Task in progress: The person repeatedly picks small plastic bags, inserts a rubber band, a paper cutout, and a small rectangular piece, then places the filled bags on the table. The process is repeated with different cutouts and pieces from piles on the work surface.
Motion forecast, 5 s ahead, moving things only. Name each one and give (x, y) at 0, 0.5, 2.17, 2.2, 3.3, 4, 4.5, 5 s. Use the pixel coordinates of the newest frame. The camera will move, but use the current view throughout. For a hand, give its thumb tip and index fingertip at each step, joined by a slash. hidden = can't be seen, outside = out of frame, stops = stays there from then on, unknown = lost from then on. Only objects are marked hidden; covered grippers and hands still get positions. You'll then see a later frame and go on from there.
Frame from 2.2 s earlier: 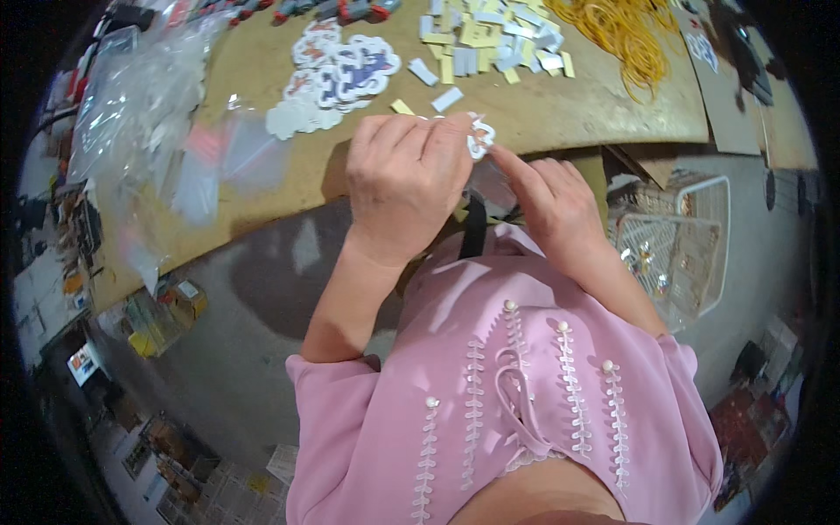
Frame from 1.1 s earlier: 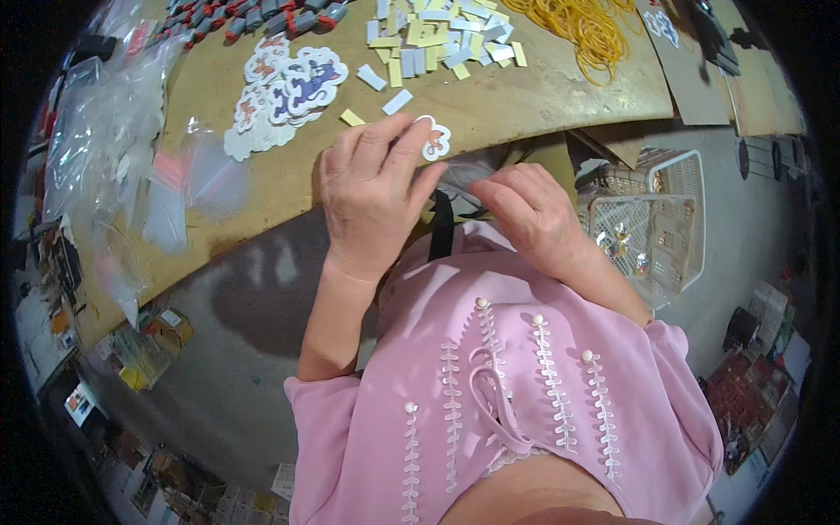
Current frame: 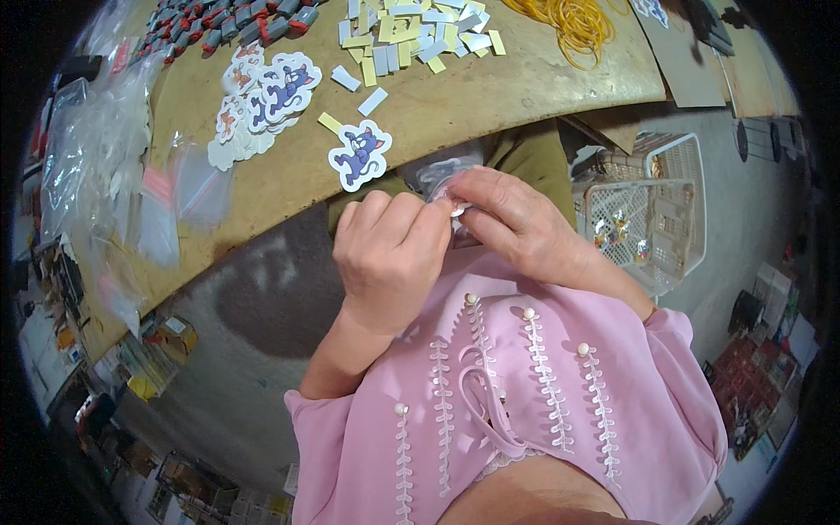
small clear zip bag: (444, 184) (449, 183) (468, 189) (467, 188) (455, 176) (458, 178) (471, 167) (494, 159)
small yellow rectangular piece: (331, 123) (331, 123) (331, 123) (331, 123) hidden (395, 178) hidden hidden
left hand: (439, 214)/(441, 217) (448, 208)/(447, 204) (446, 206)/(461, 183) (446, 207)/(460, 184) (340, 110)/(333, 98) (400, 182)/(401, 163) outside outside
right hand: (471, 227)/(465, 204) (476, 224)/(466, 204) (482, 222)/(476, 199) (483, 223)/(477, 201) (483, 218)/(481, 201) (483, 217)/(482, 196) (493, 213)/(489, 191) (516, 202)/(518, 183)

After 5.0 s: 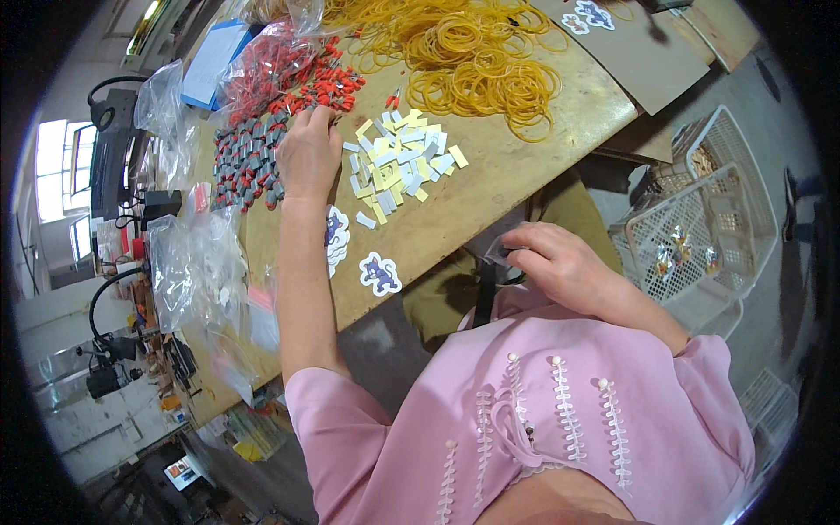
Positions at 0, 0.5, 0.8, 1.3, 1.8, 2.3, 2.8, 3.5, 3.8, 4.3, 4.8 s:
small clear zip bag: (496, 244) (498, 240) (505, 238) (508, 239) (508, 240) (500, 247) (495, 251) (500, 249) (502, 248) (502, 247) (493, 265)
small red clip: hidden (442, 198) (499, 237) hidden hidden hidden hidden hidden hidden hidden hidden
bunch of yellow rubber bands: hidden hidden hidden (512, 96) (486, 95) (483, 179) (487, 190) (505, 135) (508, 128) (454, 202) (493, 267)
left hand: (331, 126)/(327, 117) (432, 208)/(433, 193) (484, 234)/(489, 220) (518, 110)/(521, 84) (485, 81)/(481, 76) (454, 167)/(473, 168) (454, 177)/(479, 179) (510, 129)/(510, 119) (513, 120)/(511, 113) (453, 194)/(449, 176) (480, 278)/(475, 260)
right hand: (525, 274)/(520, 259) (520, 264)/(513, 253) (519, 265)/(511, 255) (526, 279)/(526, 256) (525, 299)/(523, 257) (521, 303)/(517, 267) (519, 290)/(513, 266) (521, 298)/(517, 265) (521, 301)/(520, 265) (527, 269)/(518, 258) (504, 294)/(488, 283)

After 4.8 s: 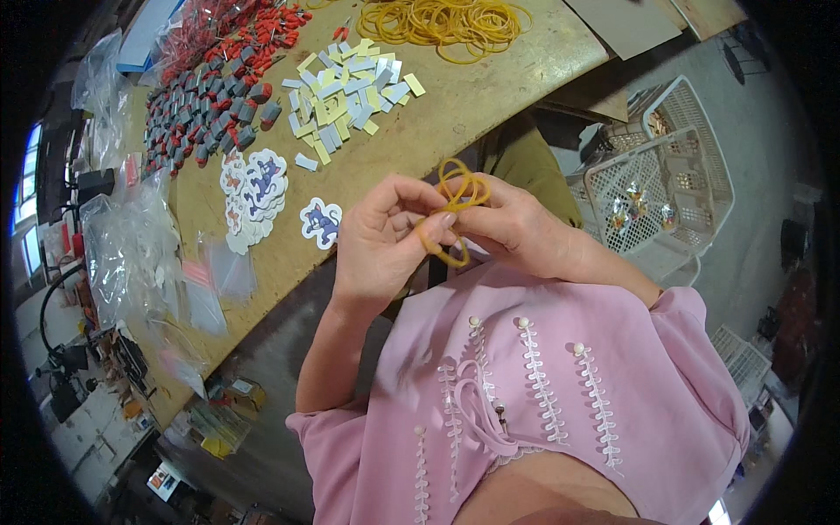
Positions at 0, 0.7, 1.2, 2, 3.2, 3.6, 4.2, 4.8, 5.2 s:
small clear zip bag: (453, 208) (439, 237) (435, 237) (429, 243) (424, 243) (430, 244) (426, 242) (428, 244) (424, 238)
bunch of yellow rubber bands: (455, 207) (438, 218) (432, 215) (436, 256) (429, 251) (434, 241) (428, 238) stops
left hand: (442, 219)/(435, 199) (421, 222)/(414, 187) (420, 213)/(404, 184) (433, 285)/(425, 264) (418, 262)/(415, 245) (431, 264)/(427, 245) (417, 275)/(404, 237) (431, 264)/(423, 241) (423, 249)/(413, 232)
right hand: (467, 239)/(450, 226) (462, 258)/(444, 243) (463, 262)/(440, 245) (464, 268)/(442, 263) (451, 266)/(441, 259) (458, 262)/(439, 249) (458, 246)/(443, 243) (454, 250)/(440, 246) (451, 236)/(441, 230)

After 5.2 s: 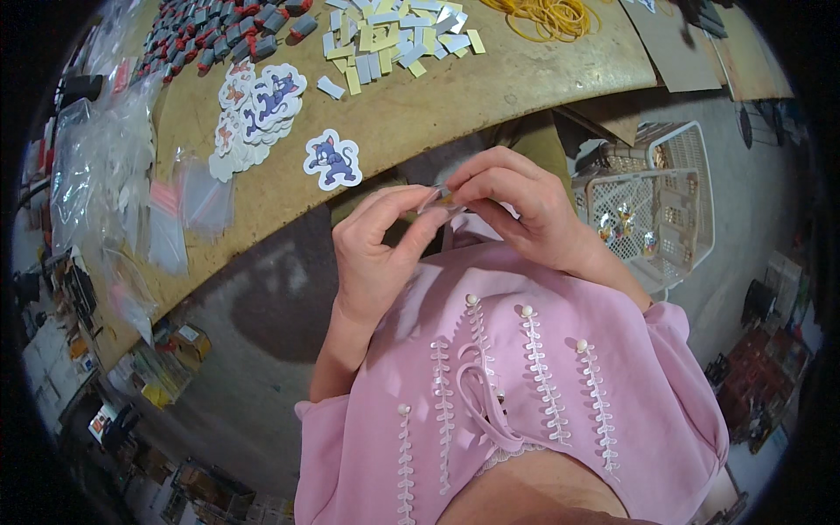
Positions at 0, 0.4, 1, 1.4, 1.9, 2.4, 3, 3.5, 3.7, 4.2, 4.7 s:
small clear zip bag: (440, 202) (447, 205) (443, 198) (460, 199) (535, 170) hidden hidden hidden hidden hidden hidden
bunch of yellow rubber bands: (441, 203) (446, 203) (453, 203) (496, 186) (539, 171) hidden hidden hidden hidden hidden hidden
small clear zip bag: hidden hidden hidden hidden hidden (208, 190) (210, 183) (350, 183) (332, 198) (388, 187) (385, 205)
left hand: (434, 213)/(427, 193) (431, 203)/(434, 196) (431, 197)/(432, 186) (446, 192)/(442, 191) (453, 205)/(453, 207) (204, 202)/(196, 192) (207, 187)/(201, 187) (350, 236)/(322, 219) (359, 244)/(332, 234) (391, 225)/(359, 222) (353, 230)/(340, 239)
right hand: (469, 206)/(464, 196) (459, 217)/(453, 209) (470, 181)/(465, 181) (464, 190)/(462, 181) (571, 129)/(563, 122) (638, 206)/(643, 207) (395, 204)/(347, 171) (361, 182)/(362, 192) (360, 181)/(360, 192) (387, 186)/(400, 185) (400, 215)/(416, 220)

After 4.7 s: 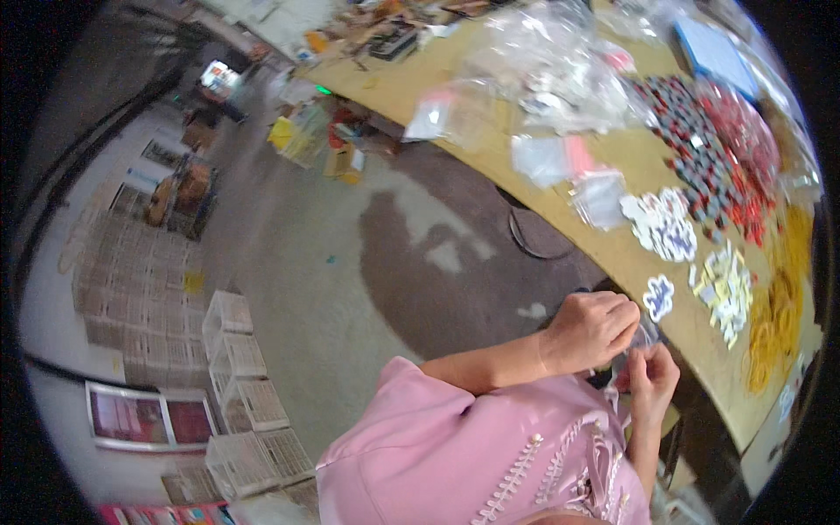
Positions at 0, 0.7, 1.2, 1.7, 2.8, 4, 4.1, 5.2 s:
small clear zip bag: (640, 339) (622, 384) (631, 375) (633, 367) (626, 378) (619, 370) (618, 370) (640, 360)
white-backed mouse paper cutout: hidden hidden hidden hidden hidden (628, 206) (627, 206) (646, 218)
left hand: (629, 327)/(625, 322) (610, 383)/(620, 377) (636, 316)/(660, 288) (635, 289)/(643, 287) (634, 357)/(637, 351) (628, 215)/(636, 199) (629, 214)/(636, 197) (631, 225)/(634, 218)
right hand: (632, 350)/(630, 361) (621, 411)/(624, 390) (628, 399)/(635, 384) (632, 395)/(639, 380) (640, 376)/(638, 363) (620, 394)/(625, 383) (619, 394)/(625, 383) (633, 386)/(640, 373)

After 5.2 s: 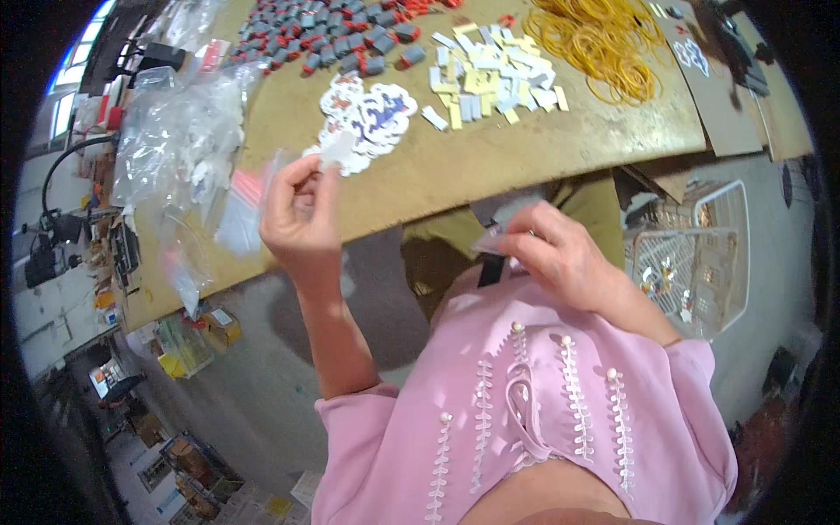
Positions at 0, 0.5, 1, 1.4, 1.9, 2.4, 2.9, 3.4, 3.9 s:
small white rectangular piece: (434, 118) (434, 118) (434, 118) (434, 118) (434, 123) (512, 218) hidden hidden hidden
small clear zip bag: (496, 236) (502, 235) (498, 242) (503, 241) (506, 240) (516, 225) (510, 225) (522, 216) (524, 215)
white-backed mouse paper cutout: (336, 148) (504, 243) hidden hidden hidden hidden hidden hidden hidden
small grey and red part: (411, 56) (411, 56) (411, 56) (411, 56) (411, 56) (411, 56) (411, 56) (409, 59) (521, 208)
left hand: (332, 174)/(324, 168) (478, 255)/(490, 241) (477, 261)/(490, 251) (455, 208)/(460, 191) (418, 125)/(420, 113) (489, 219)/(492, 202) (479, 237)/(501, 227) (413, 72)/(414, 50) (504, 215)/(524, 185)
right hand: (519, 263)/(509, 248) (511, 264)/(503, 246) (515, 274)/(507, 257) (522, 268)/(519, 252) (528, 265)/(515, 247) (523, 251)/(516, 233) (525, 254)/(523, 237) (539, 243)/(534, 226) (532, 243)/(528, 222)

